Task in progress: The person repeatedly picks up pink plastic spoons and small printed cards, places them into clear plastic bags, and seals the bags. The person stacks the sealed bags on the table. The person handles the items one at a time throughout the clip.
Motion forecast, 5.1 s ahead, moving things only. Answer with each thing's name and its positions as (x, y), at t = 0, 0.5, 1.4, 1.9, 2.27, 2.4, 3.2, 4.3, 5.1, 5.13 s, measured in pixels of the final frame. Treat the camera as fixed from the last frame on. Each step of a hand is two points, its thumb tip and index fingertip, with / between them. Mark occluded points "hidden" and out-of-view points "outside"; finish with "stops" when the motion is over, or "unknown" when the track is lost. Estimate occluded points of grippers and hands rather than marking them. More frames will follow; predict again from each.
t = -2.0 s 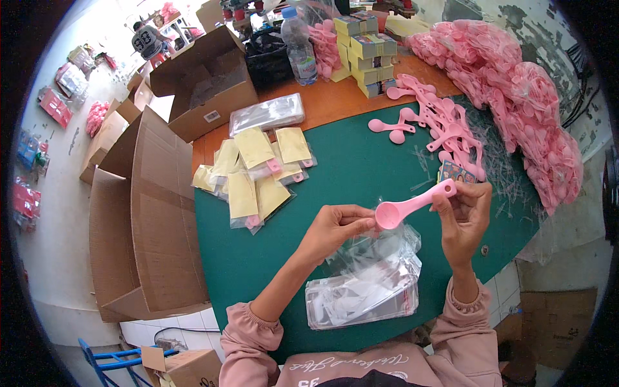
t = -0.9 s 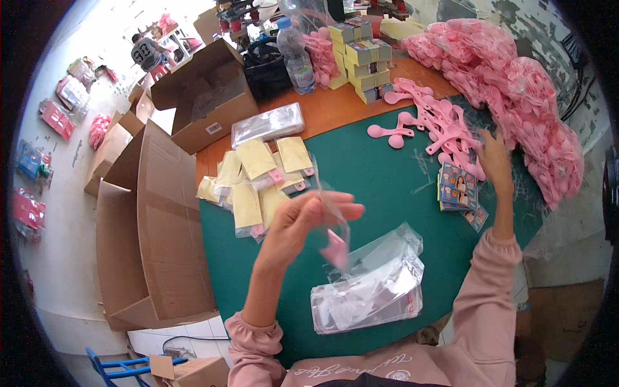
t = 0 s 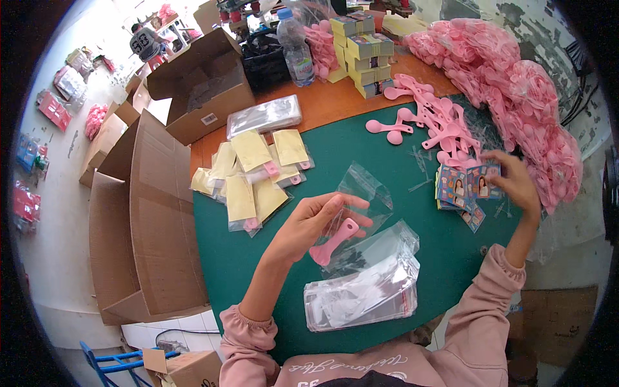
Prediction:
pink plastic spoon: (334, 242) (340, 240) (375, 207) (378, 201) (366, 183) (367, 183) (362, 187) (364, 199) (356, 200) (350, 198)
clear plastic bag: (350, 215) (351, 215) (382, 198) (388, 195) (357, 181) (355, 179) (353, 179) (349, 182) (343, 182) (338, 180)
printed card with yellow back: (485, 181) (407, 162) (373, 194) (373, 190) (350, 165) (351, 165) (348, 167) (346, 177) (341, 176) (336, 174)
left hand: (341, 195)/(364, 206) (351, 196)/(366, 203) (351, 218)/(355, 185) (349, 204)/(351, 179) (346, 206)/(332, 186) (351, 213)/(335, 187) (345, 205)/(347, 198) (345, 210)/(340, 210) (334, 208)/(329, 184) (329, 207)/(324, 182)
right hand: (491, 179)/(486, 157) (429, 153)/(428, 144) (393, 198)/(390, 189) (398, 188)/(400, 183) (376, 219)/(369, 200) (369, 224)/(363, 209) (438, 156)/(437, 142) (370, 197)/(371, 198) (366, 195)/(360, 183) (364, 195)/(358, 184)

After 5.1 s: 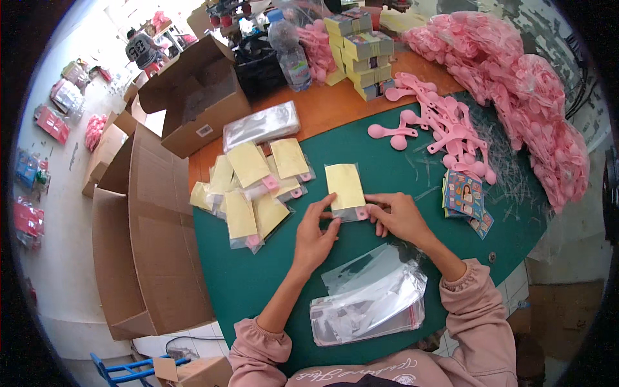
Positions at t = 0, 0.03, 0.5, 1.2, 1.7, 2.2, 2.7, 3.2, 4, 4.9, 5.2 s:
pink plastic spoon: (360, 210) (354, 208) (289, 193) stops
clear plastic bag: (346, 192) (340, 191) (279, 172) stops
printed card with yellow back: (344, 186) (339, 185) (278, 165) stops
pink plastic spoon: (390, 132) (390, 132) (392, 127) (407, 220) (397, 206) (393, 206) (378, 224) (342, 251) (341, 244) stops
clear plastic bag: (368, 267) (368, 267) (368, 267) (371, 259) (370, 241) (364, 248) (359, 245) (353, 236) (358, 228) stops
printed card with yellow back: (464, 193) (464, 193) (464, 193) (464, 193) (464, 193) (464, 193) (464, 193) (464, 193) (492, 173) (407, 169) (388, 198)
left hand: (337, 220)/(331, 194) (333, 218)/(326, 193) (336, 225)/(327, 206) (376, 251)/(376, 238) (372, 230)/(368, 208) (369, 221)/(368, 203) (371, 222)/(375, 205) (361, 196)/(375, 205) (366, 191)/(379, 204) (366, 192)/(378, 205) (364, 192)/(372, 203)
right hand: (371, 204)/(364, 191) (368, 205)/(362, 192) (409, 129)/(411, 129) (414, 189)/(415, 182) (419, 180)/(423, 171) (420, 184)/(425, 173) (395, 196)/(401, 185) (392, 222)/(379, 213) (498, 163)/(502, 158) (427, 162)/(430, 156) (406, 183)/(410, 178)

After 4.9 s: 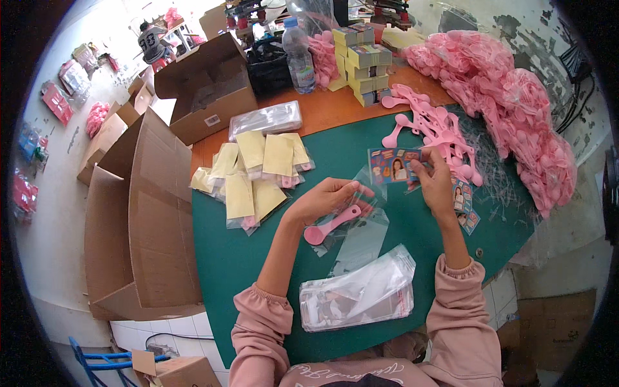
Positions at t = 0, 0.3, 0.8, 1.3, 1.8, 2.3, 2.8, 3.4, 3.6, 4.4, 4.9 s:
pink plastic spoon: (332, 223) (331, 224) (354, 224) (370, 184) (362, 199) (359, 199) (357, 199) hidden hidden (368, 198) (369, 201)
clear plastic bag: (348, 208) (347, 212) (364, 214) (379, 180) (351, 183) (350, 185) (347, 189) (348, 185) (348, 186) (356, 187) (355, 187)
printed card with yellow back: (397, 165) (378, 189) (372, 205) (373, 175) (350, 172) (349, 177) (343, 178) (347, 177) (348, 177) (354, 179) (354, 182)
left hand: (358, 182)/(368, 197) (356, 184)/(363, 197) (358, 211)/(360, 180) (340, 190)/(334, 169) (346, 211)/(336, 183) (340, 213)/(340, 181) (340, 217)/(352, 190) (338, 220)/(345, 190) (341, 218)/(346, 188) (338, 208)/(353, 201) (351, 208)/(348, 205)
right hand: (415, 159)/(418, 154) (395, 177)/(399, 173) (384, 205)/(387, 197) (387, 184)/(390, 179) (354, 221)/(354, 208) (351, 230)/(355, 222) (383, 207)/(385, 197) (348, 228)/(350, 221) (353, 228)/(355, 221) (379, 205)/(379, 195) (375, 200)/(378, 202)

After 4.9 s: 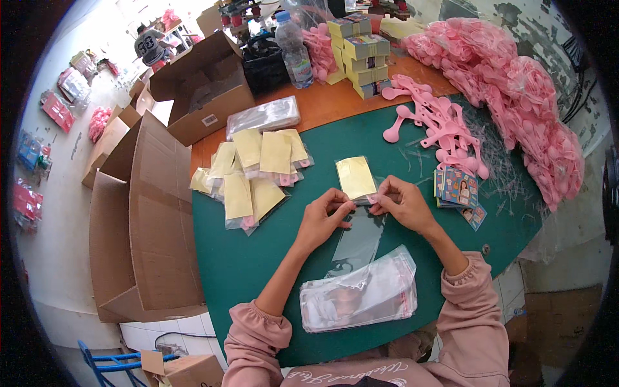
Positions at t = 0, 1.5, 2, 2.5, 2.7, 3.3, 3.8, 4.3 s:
pink plastic spoon: (370, 196) hidden (270, 167) stops
clear plastic bag: (357, 182) (261, 152) (255, 153) stops
printed card with yellow back: (355, 177) (259, 146) stops
pink plastic spoon: (396, 127) (395, 125) (394, 176) (406, 173) (399, 177) (375, 202) (341, 228) (339, 229)
clear plastic bag: (357, 243) (357, 243) (357, 243) (353, 233) (352, 233) (351, 230) (349, 218) (350, 216)
left hand: (352, 204)/(350, 201) (305, 184)/(291, 172) (353, 202)/(346, 198) (366, 212)/(359, 198) (365, 207)/(354, 190) (364, 202)/(367, 197) (357, 189)/(370, 194) (360, 190)/(372, 196)
right hand: (377, 195)/(380, 197) (396, 124)/(396, 120) (405, 179)/(395, 165) (421, 160)/(422, 147) (416, 163)/(425, 152) (396, 177)/(402, 170) (404, 193)/(385, 191) (476, 189)/(485, 186)

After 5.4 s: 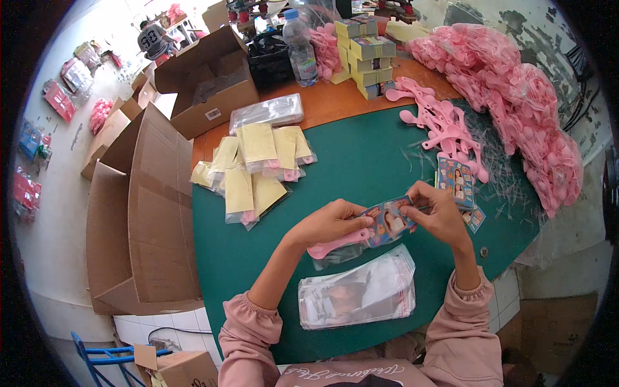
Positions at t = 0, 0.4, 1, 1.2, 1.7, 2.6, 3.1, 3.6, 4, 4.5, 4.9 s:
pink plastic spoon: (339, 242) (345, 252) (369, 219) (371, 211) (367, 205) (359, 194) (362, 193) (370, 194) (365, 199) (365, 199) (356, 201)
clear plastic bag: (353, 239) (364, 243) (379, 211) (380, 204) (357, 179) (354, 191) (356, 188) (361, 180) (358, 183) (356, 183) (350, 184)
printed card with yellow back: (389, 220) (386, 229) (373, 206) (366, 199) (357, 163) (354, 172) (356, 170) (360, 173) (357, 177) (355, 177) (349, 178)
left hand: (373, 222)/(372, 226) (377, 230)/(383, 229) (349, 222)/(358, 183) (349, 218)/(354, 182) (347, 207)/(339, 182) (341, 208)/(340, 182) (340, 206)/(355, 203) (346, 210)/(347, 205) (345, 208)/(341, 208) (346, 201)/(337, 198) (334, 199)/(330, 178)
right hand: (405, 207)/(409, 204) (399, 219)/(405, 213) (395, 211)/(403, 208) (388, 196)/(391, 192) (362, 217)/(359, 202) (405, 222)/(406, 214) (376, 214)/(373, 201) (380, 207)/(380, 203) (373, 200)/(374, 203) (374, 199)/(378, 196) (381, 194)/(376, 183)

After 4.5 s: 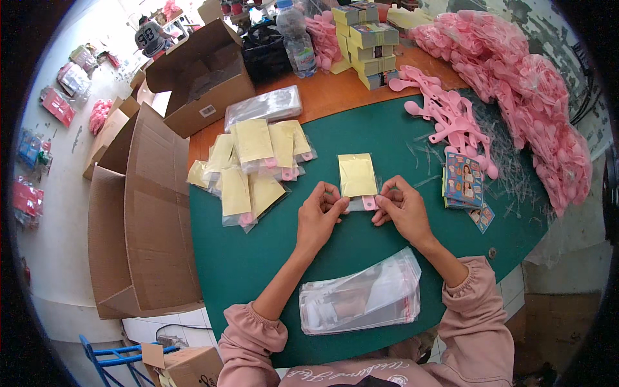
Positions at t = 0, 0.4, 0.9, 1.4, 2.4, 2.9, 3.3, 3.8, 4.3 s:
pink plastic spoon: (368, 199) (358, 202) (307, 168) stops
clear plastic bag: (358, 182) (351, 182) (291, 152) stops
printed card with yellow back: (357, 175) (350, 176) (287, 146) stops
pink plastic spoon: (444, 133) (444, 133) (428, 158) (410, 184) (393, 192) (386, 207) (358, 213) (286, 208) (334, 226)
clear plastic bag: (361, 292) (361, 292) (369, 288) (368, 274) (359, 242) (362, 235) (361, 210) (257, 169) (349, 196)
printed card with yellow back: (464, 179) (464, 179) (464, 179) (464, 179) (464, 179) (464, 179) (464, 179) (469, 179) (423, 148)
left hand: (347, 199)/(339, 196) (335, 197)/(331, 176) (375, 261)/(374, 245) (371, 252)/(373, 238) (360, 217)/(355, 201) (368, 218)/(374, 217) (352, 202)/(372, 202) (211, 157)/(262, 136) (350, 182)/(366, 192)
right hand: (377, 197)/(382, 194) (385, 191)/(380, 179) (446, 121)/(439, 117) (420, 163)/(420, 148) (412, 171)/(411, 167) (395, 189)/(404, 170) (499, 139)/(468, 130) (475, 168)/(486, 166) (455, 143)/(455, 135)

